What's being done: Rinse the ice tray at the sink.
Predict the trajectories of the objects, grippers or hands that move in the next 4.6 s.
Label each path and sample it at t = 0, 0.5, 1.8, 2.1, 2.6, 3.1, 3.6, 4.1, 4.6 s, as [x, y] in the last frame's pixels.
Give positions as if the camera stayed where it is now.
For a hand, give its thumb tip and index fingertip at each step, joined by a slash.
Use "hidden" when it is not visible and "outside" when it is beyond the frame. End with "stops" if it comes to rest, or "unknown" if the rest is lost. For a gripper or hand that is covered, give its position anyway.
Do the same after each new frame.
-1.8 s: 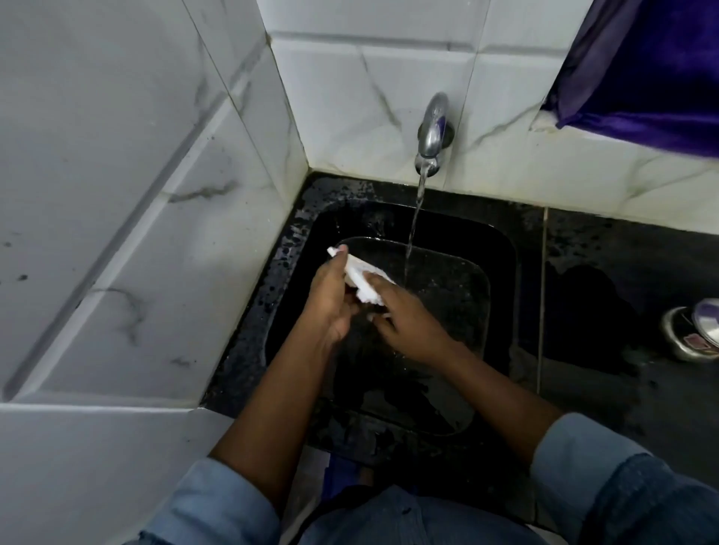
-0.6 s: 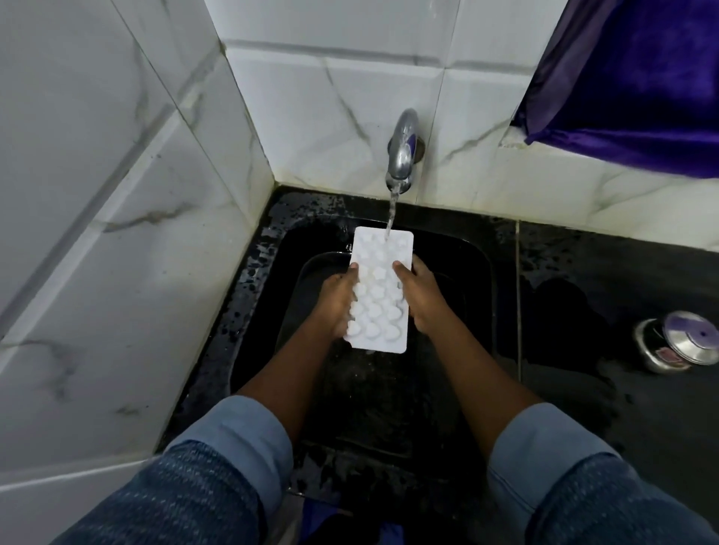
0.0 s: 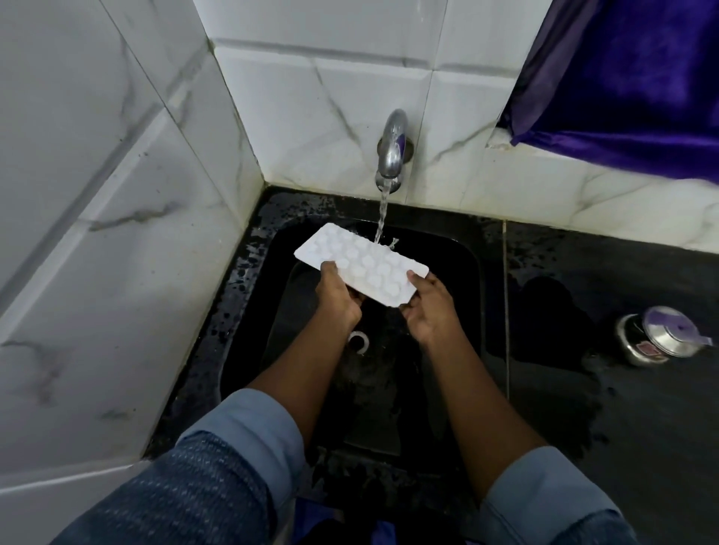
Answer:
white plastic ice tray: [362, 264] [369, 275] [330, 267] [324, 280] [381, 294] [421, 276] [391, 253] [372, 271] [367, 266]
left hand: [337, 261]/[350, 261] [306, 266]/[320, 270] [275, 263]/[278, 263] [271, 270]/[267, 278] [328, 285]/[326, 281] [372, 271]/[378, 262] [326, 259]/[366, 262] [309, 266]/[345, 270] [306, 265]/[333, 268]
right hand: [404, 275]/[404, 269] [419, 253]/[413, 258] [385, 272]/[375, 267] [373, 273]/[367, 273] [430, 288]/[426, 286] [480, 270]/[472, 257] [340, 281]/[359, 249] [328, 299]/[330, 260] [318, 310]/[317, 266]

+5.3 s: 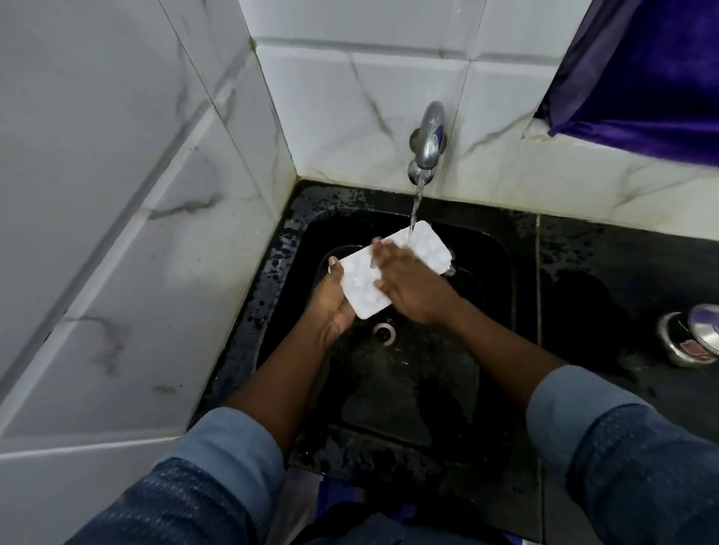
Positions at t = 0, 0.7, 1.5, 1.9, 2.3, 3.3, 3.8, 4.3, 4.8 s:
white plastic ice tray: [391, 267] [387, 275] [396, 260] [398, 237] [410, 281] [401, 238] [405, 254] [409, 268] [389, 255]
left hand: [337, 252]/[374, 257] [334, 263]/[372, 268] [344, 258]/[369, 263] [384, 245]/[395, 250] [425, 228]/[398, 214] [429, 239]/[407, 218] [401, 215]/[372, 202] [384, 225]/[366, 198] [333, 242]/[335, 255]
right hand: [376, 280]/[376, 247] [391, 220]/[412, 213] [356, 248]/[389, 232] [393, 218]/[389, 235] [425, 262]/[405, 253] [406, 226]/[391, 221] unknown

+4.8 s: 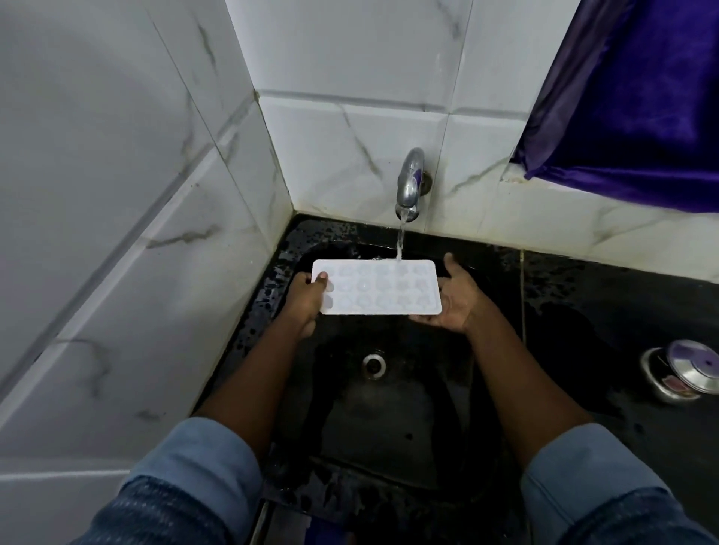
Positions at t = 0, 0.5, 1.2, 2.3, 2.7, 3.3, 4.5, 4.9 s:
white plastic ice tray: [376, 287] [372, 290] [364, 287] [338, 325] [366, 329] [401, 338] [400, 347] [414, 341]
left hand: [323, 273]/[324, 286] [316, 290]/[322, 291] [305, 307]/[308, 297] [286, 369]/[281, 351] [353, 400]/[348, 374] [393, 378]/[408, 296] [308, 324]/[322, 310] [291, 302]/[325, 296]
right hand: [446, 258]/[409, 275] [426, 276]/[420, 276] [456, 284]/[446, 257] [423, 287]/[413, 293] [398, 361]/[395, 357] [462, 343]/[461, 322] [490, 324]/[485, 299] [509, 359]/[509, 286]

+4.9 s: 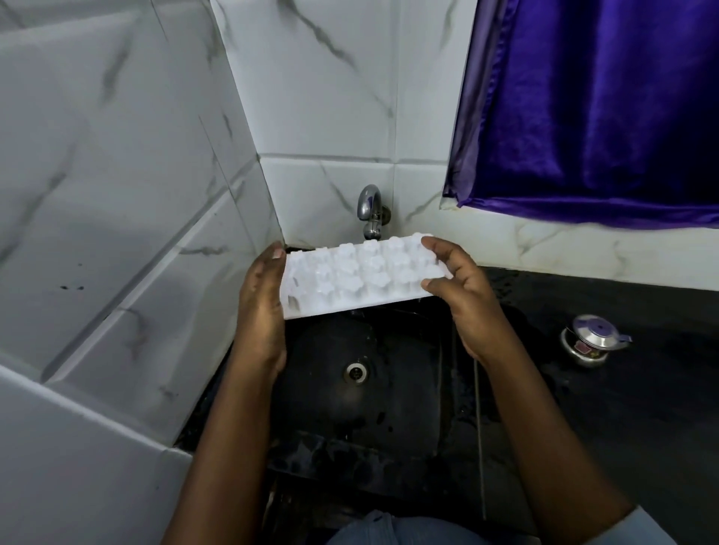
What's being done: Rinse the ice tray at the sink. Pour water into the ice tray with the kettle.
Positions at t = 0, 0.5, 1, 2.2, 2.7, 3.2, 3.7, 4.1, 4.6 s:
white plastic ice tray: [362, 276] [357, 287] [365, 290] [375, 334] [483, 349] [521, 355] [525, 365] [513, 364] [507, 354]
small steel kettle: [591, 339] [591, 339] [591, 339] [591, 339] [591, 339] [596, 339] [603, 338] [624, 331] [638, 319]
left hand: [288, 252]/[308, 249] [279, 272]/[291, 264] [296, 274]/[313, 272] [321, 301]/[337, 314] [426, 305]/[442, 320] [466, 313]/[479, 326] [461, 321]/[486, 335] [452, 312]/[481, 330] [437, 304]/[473, 317]
right hand: [419, 285]/[416, 244] [401, 311]/[408, 260] [411, 309]/[411, 267] [508, 321]/[502, 345] [645, 331]/[639, 341] [620, 320]/[618, 342] [625, 326]/[635, 350] [647, 307]/[651, 334] [663, 276]/[657, 307]

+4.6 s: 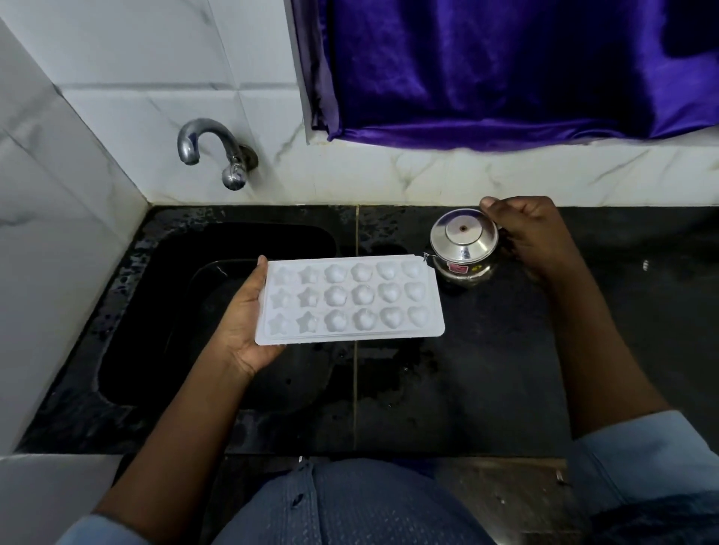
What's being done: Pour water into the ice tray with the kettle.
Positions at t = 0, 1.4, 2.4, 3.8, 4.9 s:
white plastic ice tray: [349, 299] [335, 318] [345, 324] [345, 328] [351, 327]
small steel kettle: [463, 245] [444, 249] [434, 247] [408, 250] [390, 246]
left hand: [266, 257]/[314, 265] [246, 277]/[298, 286] [259, 283]/[308, 292] [260, 287]/[309, 298] [266, 285]/[312, 296]
right hand: [485, 198]/[484, 231] [456, 192]/[487, 225] [441, 185]/[473, 218] [407, 184]/[440, 216] [396, 178]/[435, 207]

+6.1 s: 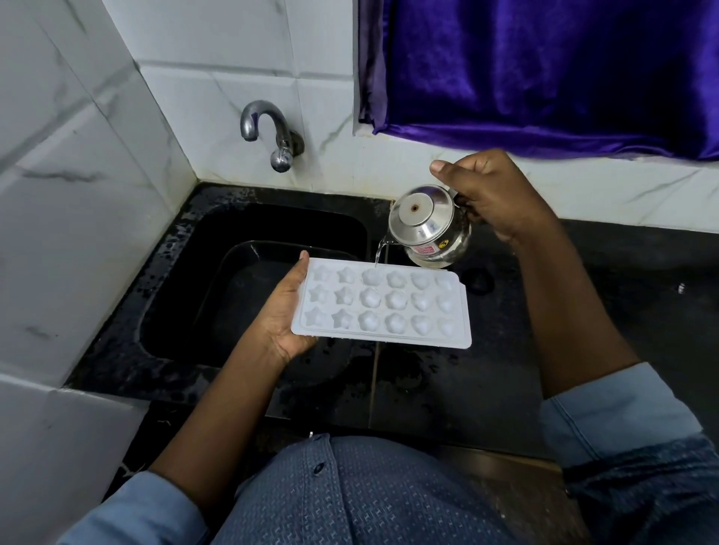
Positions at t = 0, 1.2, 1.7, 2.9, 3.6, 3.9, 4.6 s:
small steel kettle: [430, 226] [401, 230] [402, 228] [372, 231] [368, 232] [364, 242] [360, 245]
right hand: [432, 164]/[461, 202] [401, 166]/[439, 197] [404, 165]/[442, 196] [371, 168]/[415, 195] [379, 167]/[411, 197] [372, 175]/[410, 204] [360, 183]/[404, 212]

